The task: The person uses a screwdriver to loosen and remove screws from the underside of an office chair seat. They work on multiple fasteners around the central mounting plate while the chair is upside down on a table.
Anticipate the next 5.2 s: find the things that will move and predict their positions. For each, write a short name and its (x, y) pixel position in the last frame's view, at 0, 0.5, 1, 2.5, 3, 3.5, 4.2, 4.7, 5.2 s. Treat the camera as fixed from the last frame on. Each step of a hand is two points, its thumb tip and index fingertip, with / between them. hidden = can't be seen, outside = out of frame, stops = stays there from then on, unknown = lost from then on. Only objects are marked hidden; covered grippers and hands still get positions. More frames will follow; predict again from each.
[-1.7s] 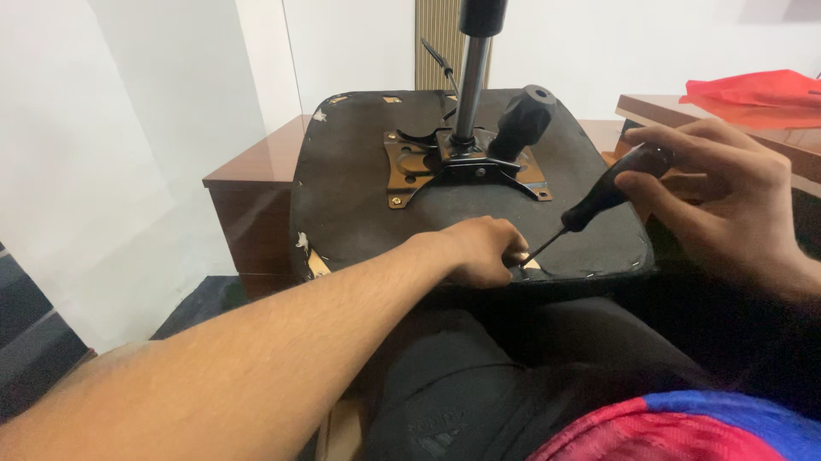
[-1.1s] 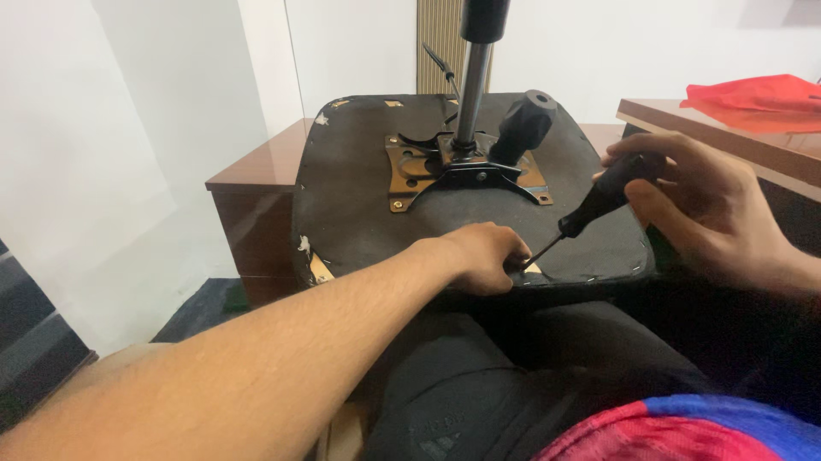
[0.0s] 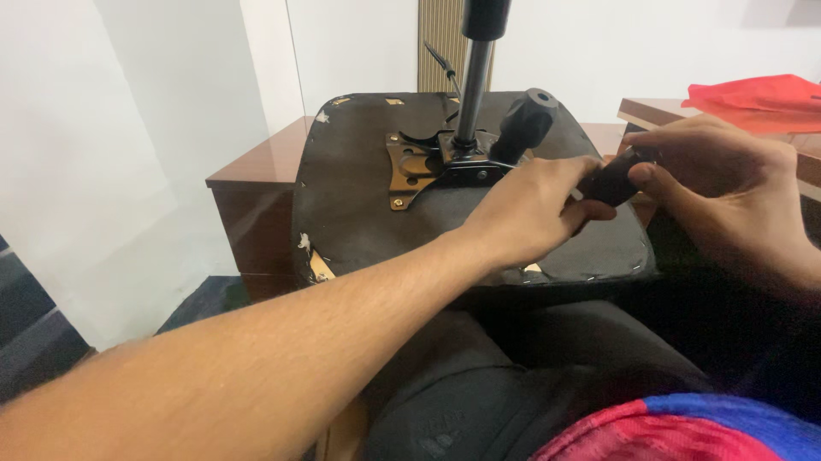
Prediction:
black-handled screwdriver: (599, 187) (600, 187) (595, 209) (595, 207) (599, 207) (590, 203) (604, 209) (606, 208) (611, 214)
left hand: (605, 210)/(604, 183) (626, 219)/(582, 183) (529, 282)/(525, 259) (516, 305)/(521, 262) stops
right hand: (639, 178)/(636, 147) (646, 175)/(620, 143) (637, 189)/(626, 158) (637, 191)/(618, 153) (629, 189)/(623, 150) (628, 190)/(620, 153) (641, 181)/(637, 166) (642, 187)/(636, 156) (654, 173)/(645, 172)

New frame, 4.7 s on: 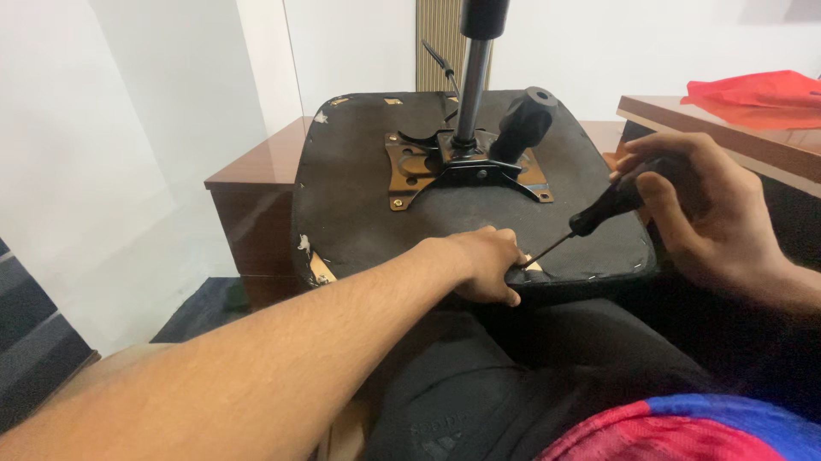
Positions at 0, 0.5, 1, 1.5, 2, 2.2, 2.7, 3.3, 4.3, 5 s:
black-handled screwdriver: (607, 206) (612, 212) (617, 216) (616, 216) (615, 212) (617, 219) (618, 221) (617, 217) (610, 209) (606, 205)
right hand: (644, 185)/(637, 154) (655, 171)/(646, 170) (667, 175)/(656, 155) (658, 175)/(647, 182) (661, 176)/(661, 152) (660, 187)/(643, 182) (668, 173)/(642, 181) (656, 182)/(670, 169) (655, 180)/(640, 157) (644, 182)/(661, 137)

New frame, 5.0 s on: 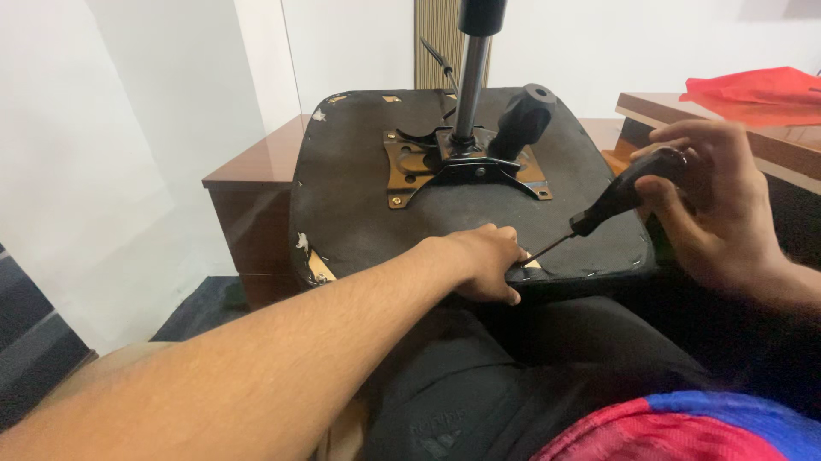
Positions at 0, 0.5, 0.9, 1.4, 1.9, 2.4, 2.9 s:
right hand: (645, 180)/(663, 135) (660, 174)/(646, 154) (656, 166)/(646, 162) (647, 177)/(663, 135) (657, 172)/(644, 159) (640, 183)/(640, 153) (639, 181)/(645, 140)

